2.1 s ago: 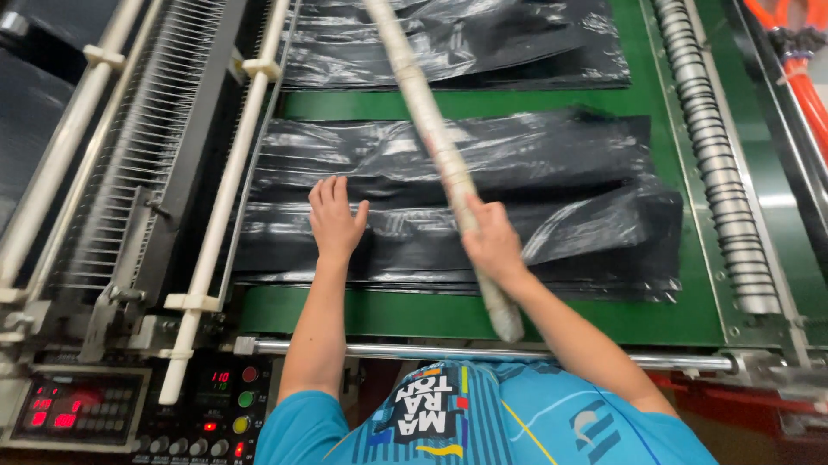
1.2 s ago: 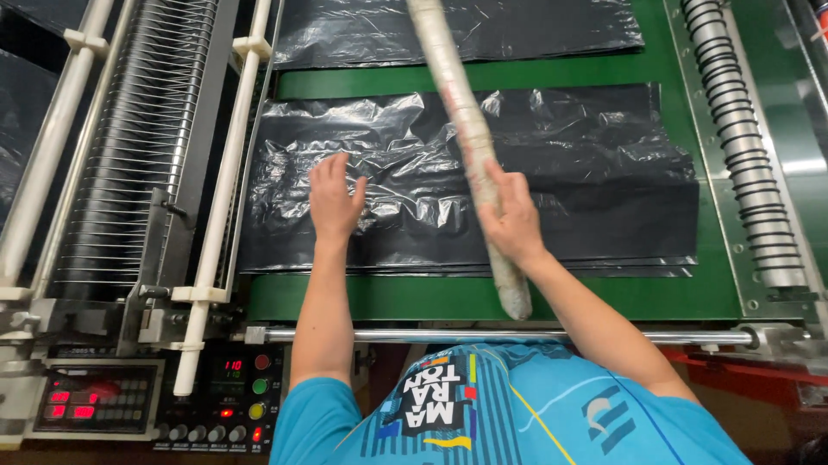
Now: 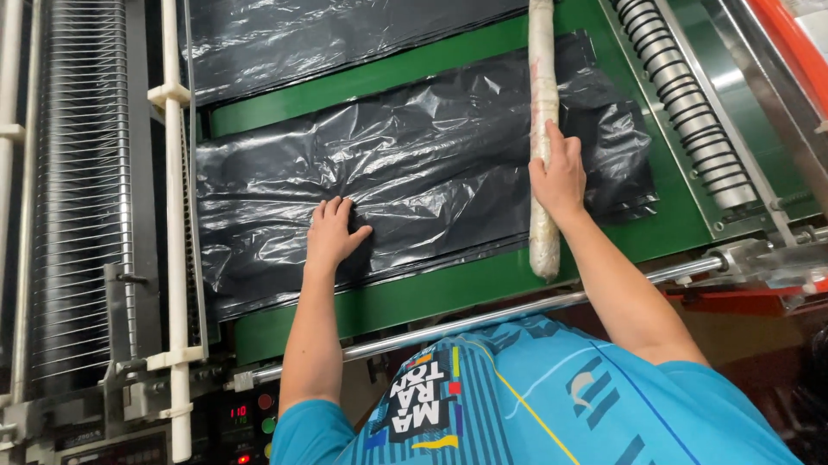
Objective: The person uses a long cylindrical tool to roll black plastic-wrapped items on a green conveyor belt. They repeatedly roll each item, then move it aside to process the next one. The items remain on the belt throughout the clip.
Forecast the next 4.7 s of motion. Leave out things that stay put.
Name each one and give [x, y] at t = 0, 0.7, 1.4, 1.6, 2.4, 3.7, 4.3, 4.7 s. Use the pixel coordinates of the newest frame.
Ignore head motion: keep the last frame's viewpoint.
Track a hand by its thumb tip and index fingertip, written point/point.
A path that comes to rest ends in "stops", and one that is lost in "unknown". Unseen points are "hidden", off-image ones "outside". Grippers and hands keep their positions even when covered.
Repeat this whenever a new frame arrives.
long white wrapped stick: [543, 116] [276, 168] [390, 146] [408, 145] [395, 145] [504, 94] [530, 111] [516, 118]
left hand: [369, 230]/[350, 203] [280, 205]/[246, 189] [309, 207]/[290, 186] [315, 207]/[308, 194] [304, 207]/[301, 198] [356, 228]/[338, 199] [423, 252]/[427, 249] [419, 261]/[422, 250]
right hand: [539, 163]/[548, 122] [378, 252]/[351, 218] [431, 226]/[420, 186] [442, 219]/[434, 177] [437, 222]/[430, 181] [519, 162]/[521, 124] [532, 162]/[538, 121] [524, 172]/[526, 132]

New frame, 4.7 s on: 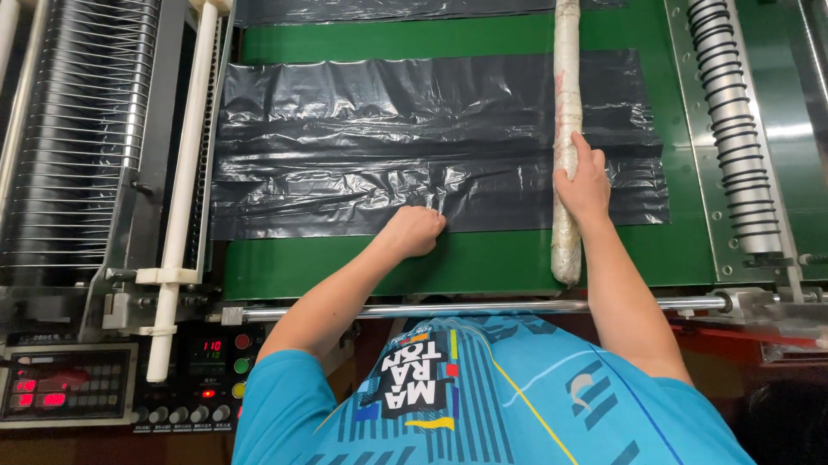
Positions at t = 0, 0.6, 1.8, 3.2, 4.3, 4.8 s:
long white wrapped stick: [567, 116] [406, 124] [547, 94] [553, 81] [509, 108] [555, 90]
left hand: [428, 237]/[432, 227] [316, 155]/[294, 124] [385, 181]/[374, 144] [379, 182]/[358, 146] [371, 180]/[346, 145] [378, 186]/[354, 154]
right hand: [559, 173]/[572, 133] [433, 207]/[431, 165] [524, 169]/[549, 130] [524, 163]/[550, 123] [502, 178]/[515, 140] [537, 162]/[559, 125]

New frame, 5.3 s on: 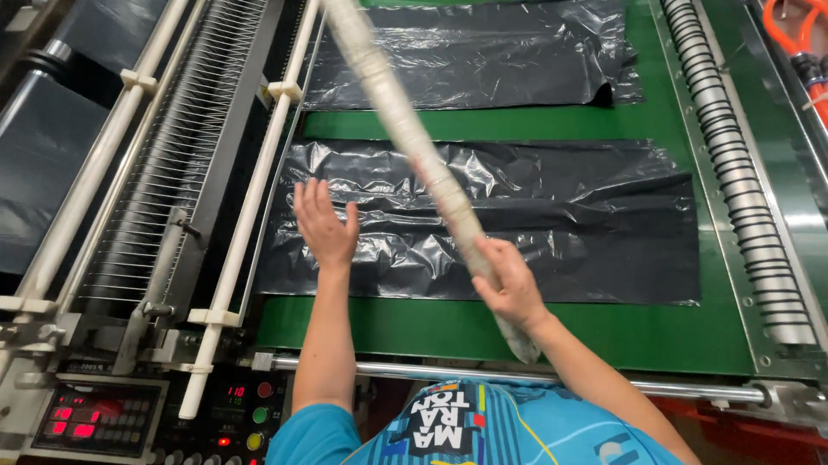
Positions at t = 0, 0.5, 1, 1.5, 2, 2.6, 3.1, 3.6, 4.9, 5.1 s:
long white wrapped stick: [427, 163] [498, 160] [587, 173] [479, 177] [423, 168] [582, 180] [531, 179] [444, 182] [357, 203] [387, 198]
left hand: [352, 202]/[326, 181] [396, 231]/[375, 202] [415, 247]/[398, 217] [373, 213]/[353, 188] [374, 221]/[354, 196] [401, 243]/[383, 216] [377, 215]/[355, 189] [373, 224]/[350, 197] [339, 209]/[319, 188] [359, 216]/[339, 194]
right hand: [472, 279]/[475, 241] [505, 249]/[515, 213] [569, 231]/[586, 200] [488, 263]/[495, 229] [473, 277]/[472, 243] [568, 232]/[585, 202] [522, 244]/[537, 208] [478, 271]/[479, 236] [444, 305]/[435, 274] [449, 297]/[445, 261]

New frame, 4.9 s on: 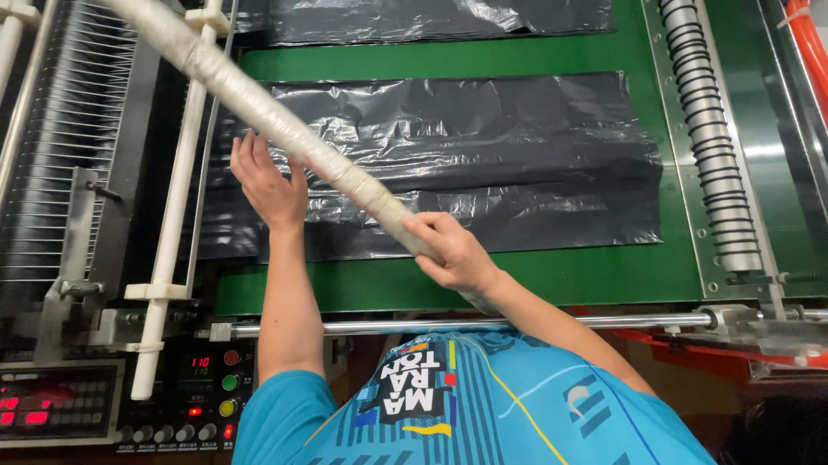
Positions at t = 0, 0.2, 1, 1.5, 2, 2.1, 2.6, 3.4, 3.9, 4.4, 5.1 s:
long white wrapped stick: [310, 150] [345, 143] [591, 137] [525, 133] [411, 120] [481, 117] [565, 134] [369, 131] [564, 135] [544, 130] [329, 125]
left hand: [293, 159]/[266, 135] [317, 167]/[291, 142] [470, 213]/[461, 173] [470, 163]/[461, 129] [366, 177]/[351, 150] [396, 198]/[385, 162] [427, 236]/[427, 192] [326, 144]/[321, 140] [400, 208]/[383, 172] [373, 176]/[359, 147] [299, 142]/[281, 121]
right hand: [415, 255]/[404, 223] [420, 246]/[414, 209] [579, 194]/[603, 151] [520, 212]/[539, 163] [441, 213]/[442, 172] [488, 194]/[496, 154] [546, 189]/[565, 155] [417, 235]/[415, 194] [548, 185]/[569, 152] [527, 187]/[549, 149] [433, 249]/[421, 215]

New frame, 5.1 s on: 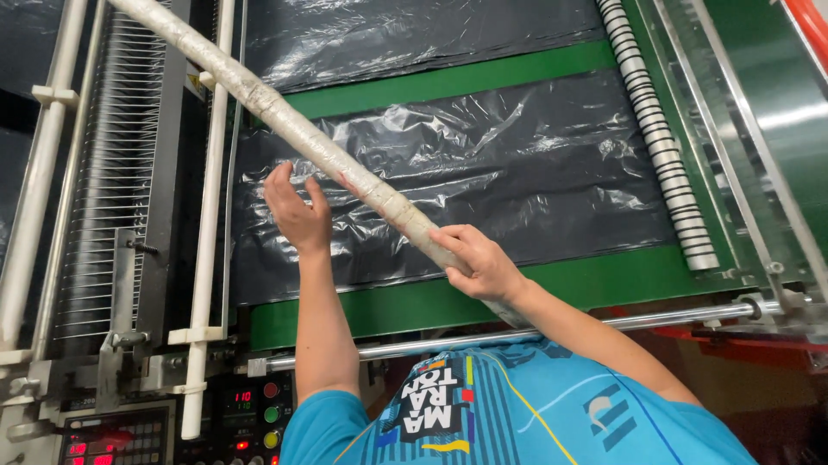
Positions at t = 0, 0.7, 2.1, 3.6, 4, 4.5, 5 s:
long white wrapped stick: [334, 163] [423, 154] [417, 171] [538, 158] [372, 127] [424, 137] [555, 138]
left hand: [310, 180]/[291, 163] [382, 187]/[377, 174] [378, 187]/[372, 173] [439, 240]/[429, 226] [353, 185]/[339, 165] [368, 203]/[348, 175] [415, 225]/[399, 195]
right hand: [446, 268]/[430, 236] [476, 241]/[473, 202] [459, 251]/[455, 215] [529, 201]/[540, 164] [448, 260]/[440, 227] [464, 234]/[459, 202] [536, 195]/[550, 159]

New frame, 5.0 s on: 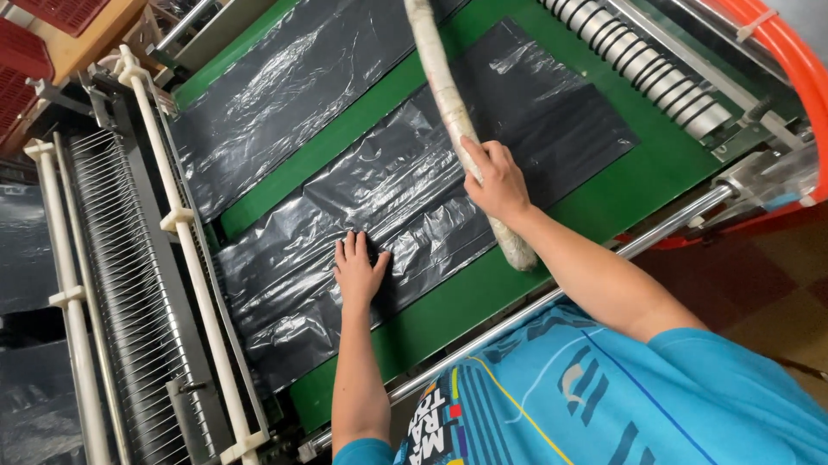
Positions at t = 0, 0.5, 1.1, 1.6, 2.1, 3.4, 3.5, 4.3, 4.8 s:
long white wrapped stick: [457, 119] [279, 230] [374, 168] [442, 134] [248, 249] [411, 153] [377, 172] [363, 174] [444, 137]
left hand: [387, 254]/[362, 235] [291, 262]/[260, 256] [331, 259]/[303, 244] [364, 256]/[341, 239] [269, 268]/[238, 263] [345, 255]/[315, 240] [322, 254]/[290, 243] [322, 262]/[292, 249] [353, 263]/[330, 247]
right hand: [471, 176]/[462, 140] [409, 291]/[383, 268] [430, 233]/[409, 200] [457, 188]/[449, 152] [407, 295]/[375, 275] [436, 206]/[423, 172] [422, 232]/[403, 201] [421, 235]/[401, 205] [450, 180]/[446, 145]

